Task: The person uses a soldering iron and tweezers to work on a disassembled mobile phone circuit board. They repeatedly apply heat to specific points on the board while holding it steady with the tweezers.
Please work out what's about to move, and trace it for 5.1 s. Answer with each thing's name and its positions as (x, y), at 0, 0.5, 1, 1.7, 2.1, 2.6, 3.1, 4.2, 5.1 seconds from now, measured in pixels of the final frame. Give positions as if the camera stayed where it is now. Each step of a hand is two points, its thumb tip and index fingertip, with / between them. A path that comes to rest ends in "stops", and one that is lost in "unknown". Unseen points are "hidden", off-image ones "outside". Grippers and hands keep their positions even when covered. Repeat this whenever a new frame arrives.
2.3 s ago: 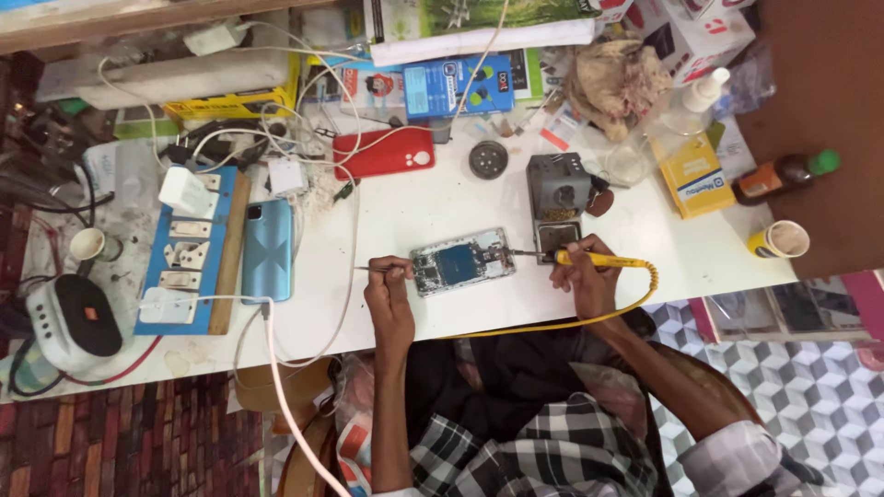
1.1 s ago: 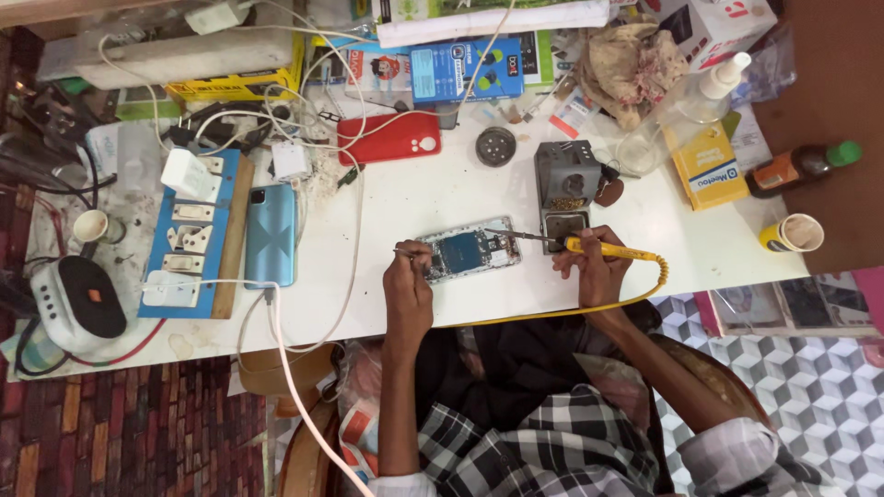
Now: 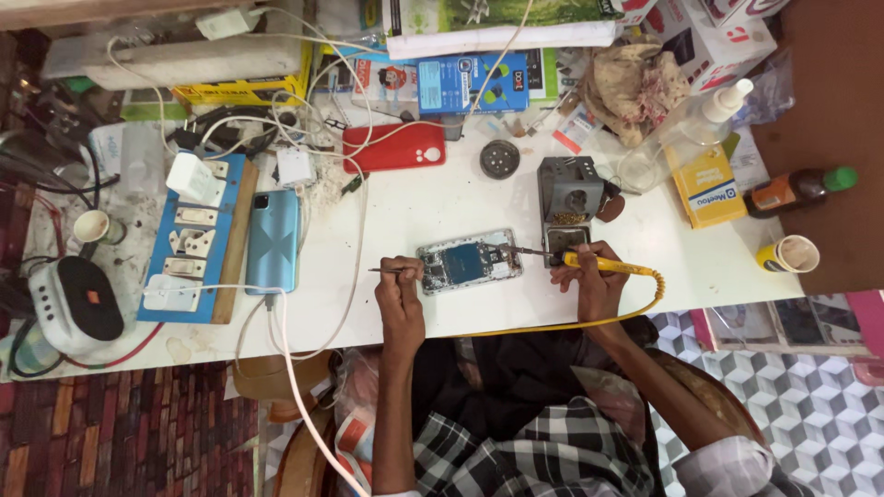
yellow soldering iron: (580, 260) (579, 261) (577, 265) (579, 266) (575, 267) (572, 269) (574, 266) (572, 270) (571, 277)
metal tweezers: (395, 271) (395, 269) (394, 269) (399, 266) (388, 271) (385, 267) (383, 268) (384, 270) (376, 269)
left hand: (405, 265)/(415, 272) (405, 264)/(414, 270) (406, 266)/(419, 264) (409, 268)/(415, 250) (392, 268)/(408, 264) (392, 265)/(404, 269) (394, 264)/(404, 269) (393, 265)/(406, 272) (385, 267)/(397, 273)
right hand: (584, 245)/(575, 257) (581, 245)/(572, 259) (581, 249)/(571, 261) (579, 251)/(570, 264) (575, 251)/(566, 264) (578, 255)/(566, 262) (578, 253)/(568, 261) (576, 255)/(567, 265) (562, 281)/(564, 268)

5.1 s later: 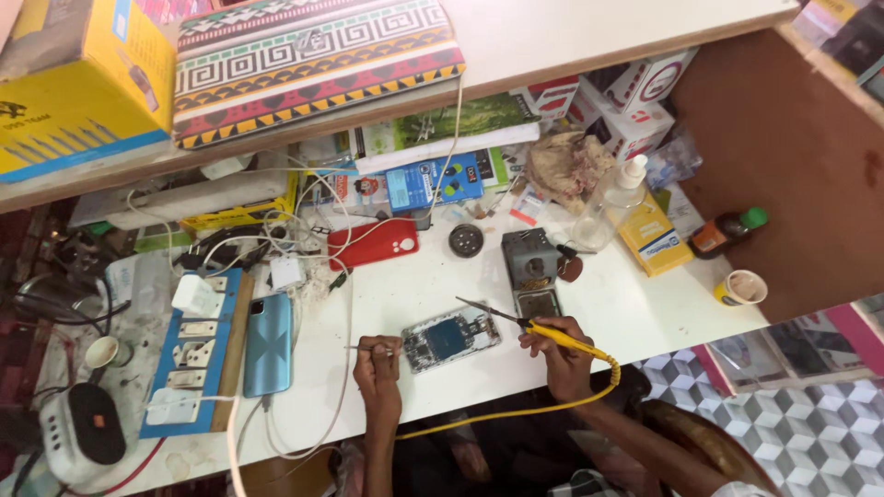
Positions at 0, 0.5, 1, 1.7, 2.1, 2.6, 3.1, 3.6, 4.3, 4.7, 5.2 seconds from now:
right hand: (540, 336)/(540, 325) (528, 341)/(528, 323) (538, 329)/(529, 324) (557, 308)/(543, 318) (553, 308)/(542, 318) (560, 307)/(546, 317) stops

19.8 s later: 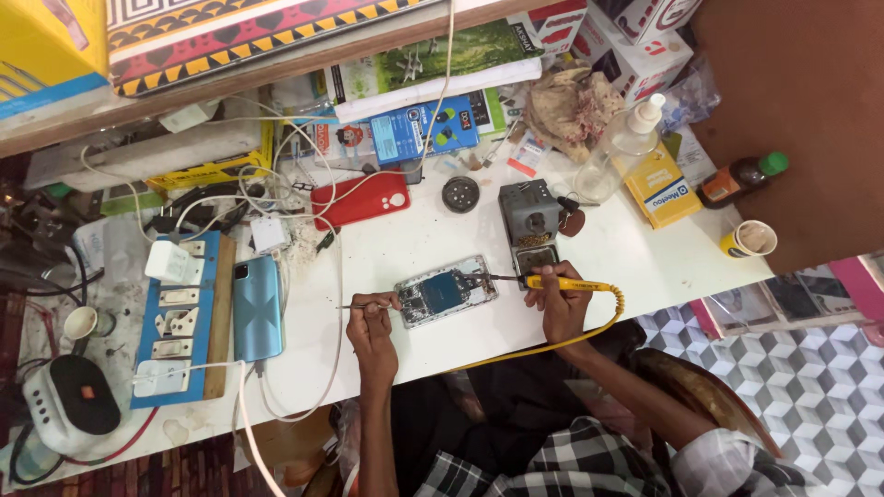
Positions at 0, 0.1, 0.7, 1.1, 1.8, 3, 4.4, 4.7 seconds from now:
metal tweezers: (363, 306) (362, 306) (356, 302) (360, 297) (362, 284) (359, 293) stops
left hand: (372, 300)/(386, 306) (372, 301)/(387, 306) (370, 297)/(382, 294) (372, 292)/(381, 289) (370, 279)/(385, 277) (365, 291)/(379, 287) (371, 287)/(384, 287) (372, 286)/(383, 286)

